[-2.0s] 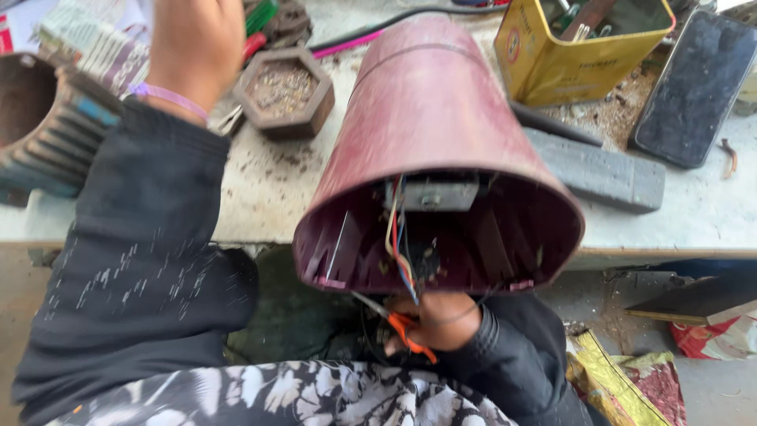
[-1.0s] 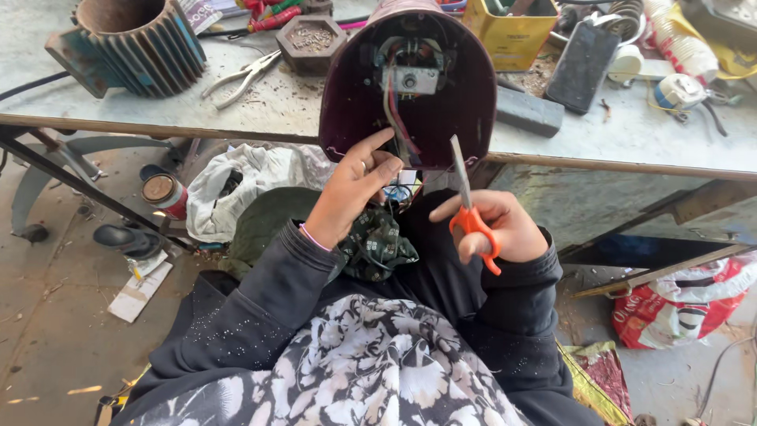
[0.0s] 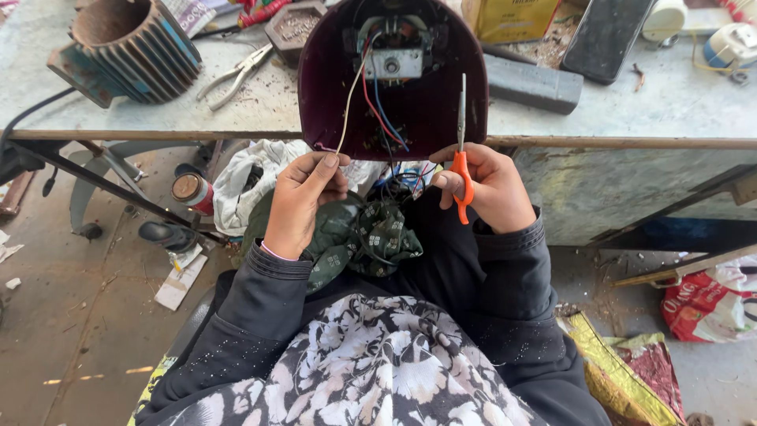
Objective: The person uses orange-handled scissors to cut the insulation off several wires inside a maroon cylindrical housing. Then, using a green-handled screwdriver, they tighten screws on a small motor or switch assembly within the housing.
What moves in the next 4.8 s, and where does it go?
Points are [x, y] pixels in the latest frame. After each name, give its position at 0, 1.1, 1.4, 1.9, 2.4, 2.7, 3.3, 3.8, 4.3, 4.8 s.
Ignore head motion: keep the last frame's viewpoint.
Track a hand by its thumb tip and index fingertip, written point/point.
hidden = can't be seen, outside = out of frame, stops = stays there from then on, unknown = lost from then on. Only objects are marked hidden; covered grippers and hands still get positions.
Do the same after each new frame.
orange-handled scissors: [461, 160] [436, 182] [442, 171] [441, 169] [353, 211] [346, 211] [344, 202] [357, 203] [617, 123] [599, 87]
left hand: [331, 158]/[345, 160] [334, 191]/[350, 187] [351, 201]/[366, 192] [360, 210]/[372, 202] [370, 219]/[357, 173] [352, 211]/[361, 178] [340, 199]/[350, 170] [333, 206]/[338, 167] [272, 147]/[272, 130] [296, 117]/[298, 99]
right hand: [436, 177]/[434, 161] [418, 206]/[416, 181] [419, 194]/[421, 173] [419, 189]/[427, 179] [360, 224]/[367, 190] [351, 231]/[357, 190] [349, 224]/[350, 191] [387, 223]/[381, 187] [615, 137]/[630, 131] [600, 101]/[608, 86]

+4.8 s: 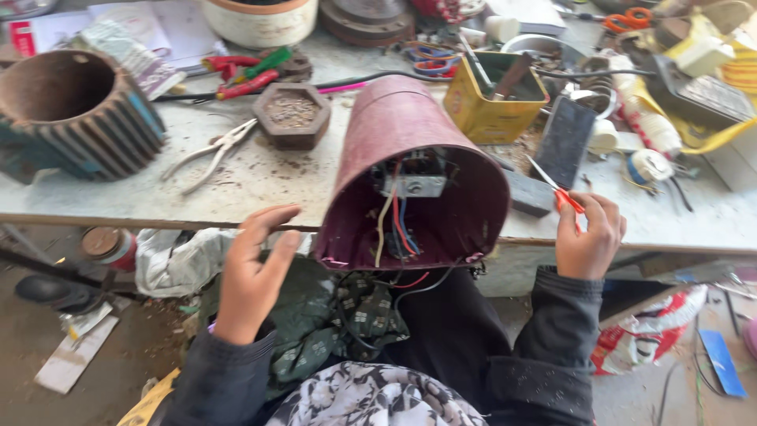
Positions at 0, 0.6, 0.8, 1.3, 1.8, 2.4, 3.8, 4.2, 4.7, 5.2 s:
maroon cylindrical motor housing: [410, 175] [410, 175] [410, 175] [410, 175] [410, 175] [410, 175] [413, 194] [413, 191] [411, 193] [391, 183]
green-handled screwdriver: [478, 69] [458, 60] [465, 56] [454, 153] [437, 301] [452, 295] [471, 246] [474, 247] [471, 252] [467, 255]
left hand: [294, 235]/[294, 212] [312, 158]/[306, 138] [314, 155]/[312, 143] [319, 156]/[317, 149] [300, 243]/[318, 235] [321, 274]/[321, 239] [443, 129]/[438, 143] [437, 124]/[410, 145] [407, 126]/[405, 133] [328, 141]/[321, 110]
right hand: [564, 206]/[569, 195] [479, 78]/[478, 69] [472, 75]/[475, 66] [601, 46]/[592, 35] [446, 309]/[423, 308] [447, 326]/[462, 289] [478, 276]/[482, 239] [475, 283]/[483, 239] [476, 287]/[478, 241] [475, 290]/[478, 245]

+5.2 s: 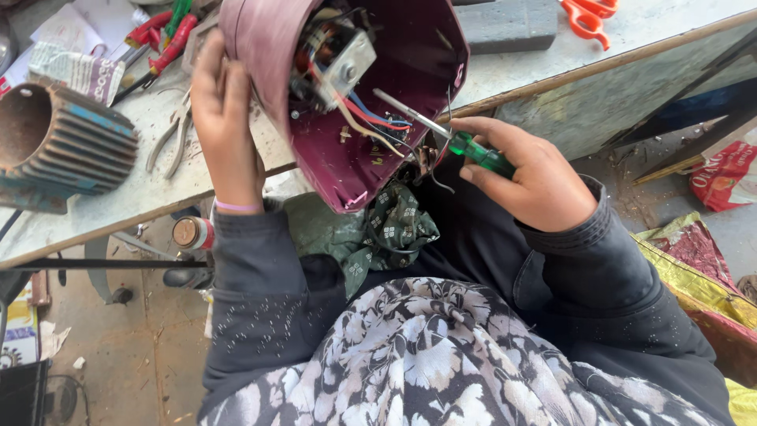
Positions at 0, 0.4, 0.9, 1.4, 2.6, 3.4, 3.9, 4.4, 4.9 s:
maroon cylindrical motor housing: [349, 83] [352, 85] [343, 85] [346, 100] [269, 58] [230, 124] [206, 99] [142, 104] [283, 101]
green-handled screwdriver: [450, 136] [453, 141] [441, 151] [439, 155] [529, 88] [524, 95] [516, 103] [514, 108] [498, 110]
left hand: [237, 66]/[222, 32] [255, 110]/[244, 84] [221, 83]/[188, 38] [280, 54]/[291, 4] [131, 14]/[121, 25] [156, 175]/[146, 170] [104, 126]/[103, 139] [33, 160]/[49, 118] [176, 139]/[173, 138]
right hand: [467, 175]/[457, 120] [468, 177]/[458, 123] [456, 184]/[443, 133] [457, 188]/[443, 137] [533, 132]/[532, 83] [523, 137]/[528, 87] [522, 146]/[522, 91] [516, 149]/[514, 94] [506, 146]/[499, 102]

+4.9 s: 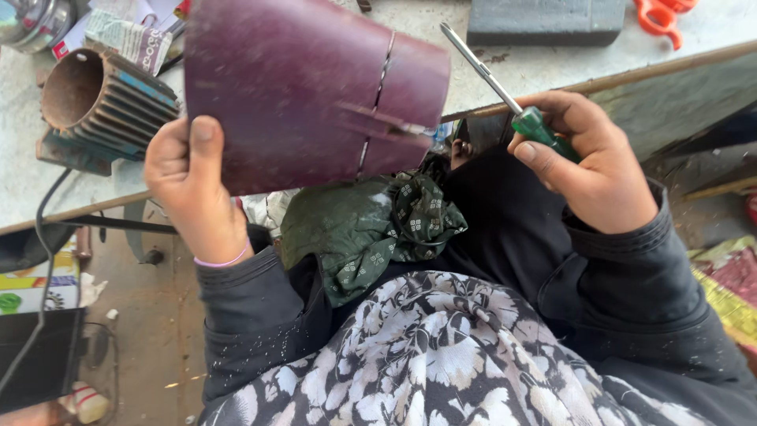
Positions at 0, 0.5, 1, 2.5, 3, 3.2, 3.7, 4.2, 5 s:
maroon cylindrical motor housing: [307, 95] [366, 60] [387, 60] [445, 95] [420, 111] [418, 102] [413, 92] [410, 86] [372, 72]
green-handled screwdriver: [518, 112] [499, 112] [514, 111] [508, 111] [480, 107] [478, 101] [480, 93] [470, 83] [454, 67]
left hand: [203, 127]/[201, 126] [354, 122]/[348, 97] [467, 170]/[463, 128] outside outside outside outside outside outside
right hand: [524, 150]/[520, 104] [506, 145]/[499, 109] [486, 170]/[512, 104] [523, 129]/[509, 103] [492, 120]/[481, 100] [490, 118]/[481, 98] [494, 102]/[478, 86] [465, 116]/[462, 72] [452, 80]/[451, 70]

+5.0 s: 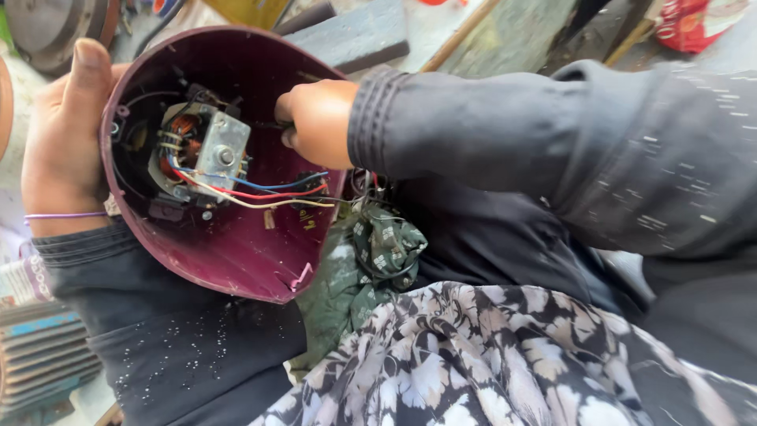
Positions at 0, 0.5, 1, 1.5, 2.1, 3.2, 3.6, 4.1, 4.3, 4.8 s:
maroon cylindrical motor housing: [225, 163] [215, 162] [218, 157] [220, 155] [226, 155] [207, 169] [237, 165] [215, 168] [211, 169] [218, 176]
green-handled screwdriver: [282, 124] [283, 122] [284, 119] [279, 114] [279, 114] [288, 107] [292, 104] [271, 108] [263, 110] hidden
left hand: [85, 52]/[153, 80] [74, 61]/[161, 84] [75, 57]/[140, 79] [79, 49]/[135, 82] [93, 49]/[140, 85] [54, 85]/[103, 115] [59, 93]/[107, 119] [53, 90]/[105, 112] [46, 88]/[98, 108] [73, 80]/[134, 93]
right hand: [284, 137]/[283, 126] [309, 148]/[267, 104] [300, 136]/[283, 116] [293, 135]/[291, 97] [281, 120]/[300, 86] [283, 149]/[287, 120] [303, 112]/[319, 107] [289, 134]/[275, 91] [273, 125]/[268, 98] [297, 126]/[297, 108]

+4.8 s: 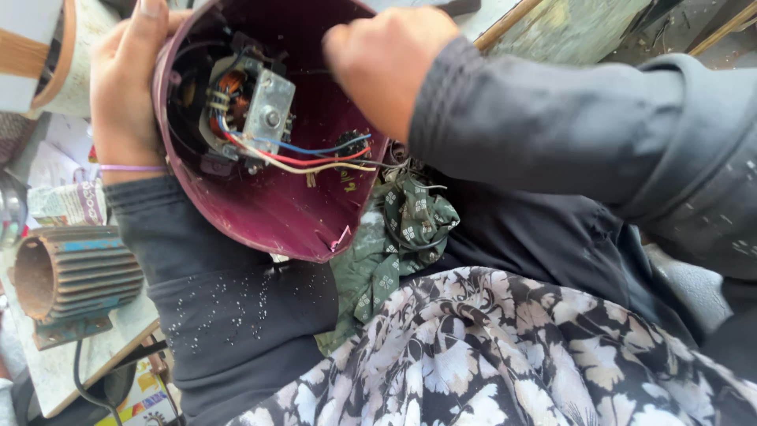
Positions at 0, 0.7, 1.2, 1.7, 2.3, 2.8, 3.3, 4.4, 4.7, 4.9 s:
maroon cylindrical motor housing: [272, 128] [274, 111] [272, 108] [294, 119] [301, 117] [296, 116] [297, 112] stops
green-handled screwdriver: hidden hidden [325, 67] [358, 76] [363, 75] [357, 64] [347, 68] [358, 67] [360, 66] [348, 68]
left hand: [144, 9]/[200, 31] outside/[194, 46] outside/[200, 20] outside/[217, 15] outside/[220, 17] outside/[221, 19] outside/[222, 17] outside/[223, 14] outside/[219, 14] [172, 3]/[221, 14]
right hand: [359, 82]/[361, 62] [349, 71]/[363, 46] [373, 100]/[357, 71] [368, 97]/[365, 72] [386, 93]/[374, 58] [374, 71]/[382, 56] [375, 84]/[378, 62] [375, 91]/[378, 67] [367, 82]/[393, 67] [371, 89]/[377, 66]

